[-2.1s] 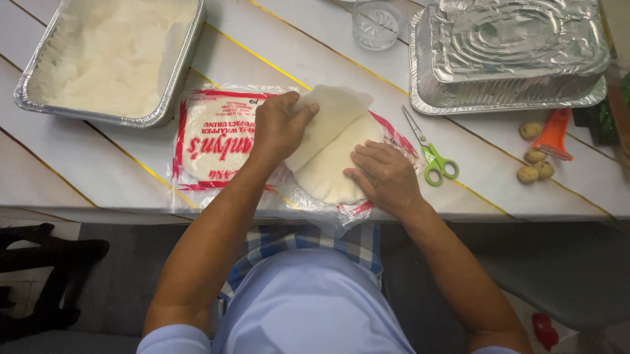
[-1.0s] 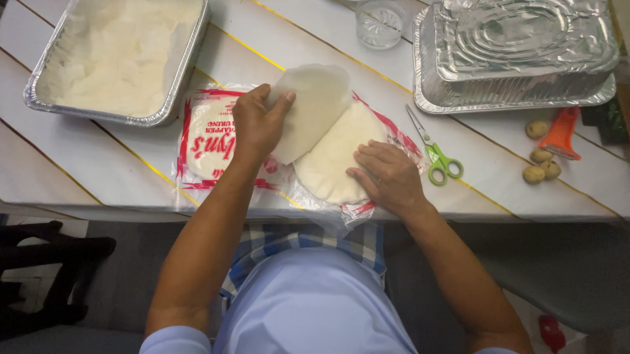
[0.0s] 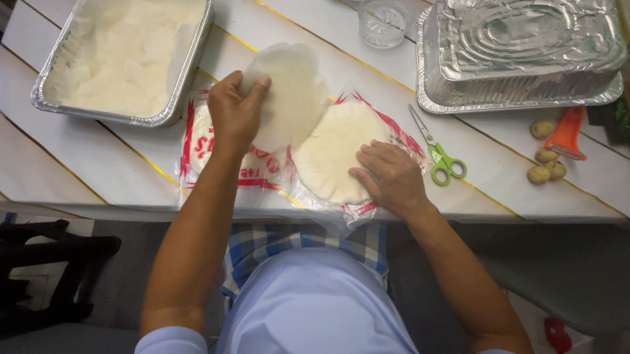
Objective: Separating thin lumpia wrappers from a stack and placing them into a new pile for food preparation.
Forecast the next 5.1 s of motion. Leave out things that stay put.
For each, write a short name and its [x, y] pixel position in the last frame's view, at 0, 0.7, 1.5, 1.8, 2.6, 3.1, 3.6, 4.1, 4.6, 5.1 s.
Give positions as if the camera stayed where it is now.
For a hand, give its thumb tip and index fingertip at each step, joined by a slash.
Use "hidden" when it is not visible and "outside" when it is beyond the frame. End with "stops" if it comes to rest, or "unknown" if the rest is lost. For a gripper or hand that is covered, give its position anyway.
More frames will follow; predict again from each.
thin round lumpia wrapper: [282, 96] [343, 145] [341, 160] [344, 167] [344, 175] [342, 172] stops
left hand: [263, 82]/[256, 92] [356, 187]/[359, 173] [324, 220]/[325, 217] [312, 209]/[312, 197] [306, 205]/[310, 191] [307, 204]/[313, 194] [317, 200]/[312, 195] [321, 203]/[317, 192] [324, 208]/[318, 192] [320, 201]/[314, 190]
right hand: [349, 169]/[354, 154] [385, 177]/[374, 167] [365, 203]/[372, 188] [367, 220]/[377, 205] [330, 227]/[333, 211] [314, 219]/[319, 205] [321, 205]/[321, 205] [326, 215]/[330, 200] [321, 201]/[329, 184] [325, 198]/[329, 186]

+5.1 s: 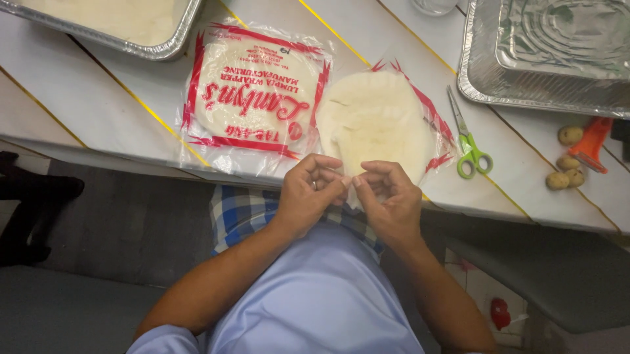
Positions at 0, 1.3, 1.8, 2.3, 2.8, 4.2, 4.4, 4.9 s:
thin round lumpia wrapper: [377, 149] [375, 145] [377, 139] [382, 130] [366, 149] [358, 157] stops
left hand: [349, 180]/[341, 166] [345, 173]/[337, 155] [352, 146]/[348, 151] [367, 132]/[357, 137] [341, 166]/[335, 169] [330, 180]/[329, 189] [333, 179]/[331, 190] [332, 178]/[330, 183]
right hand: [357, 179]/[363, 166] [353, 169]/[358, 164] [380, 151]/[378, 152] [393, 139]/[396, 138] [352, 178]/[358, 170] [347, 174]/[349, 176] [349, 172]/[350, 176] [345, 180]/[345, 175]

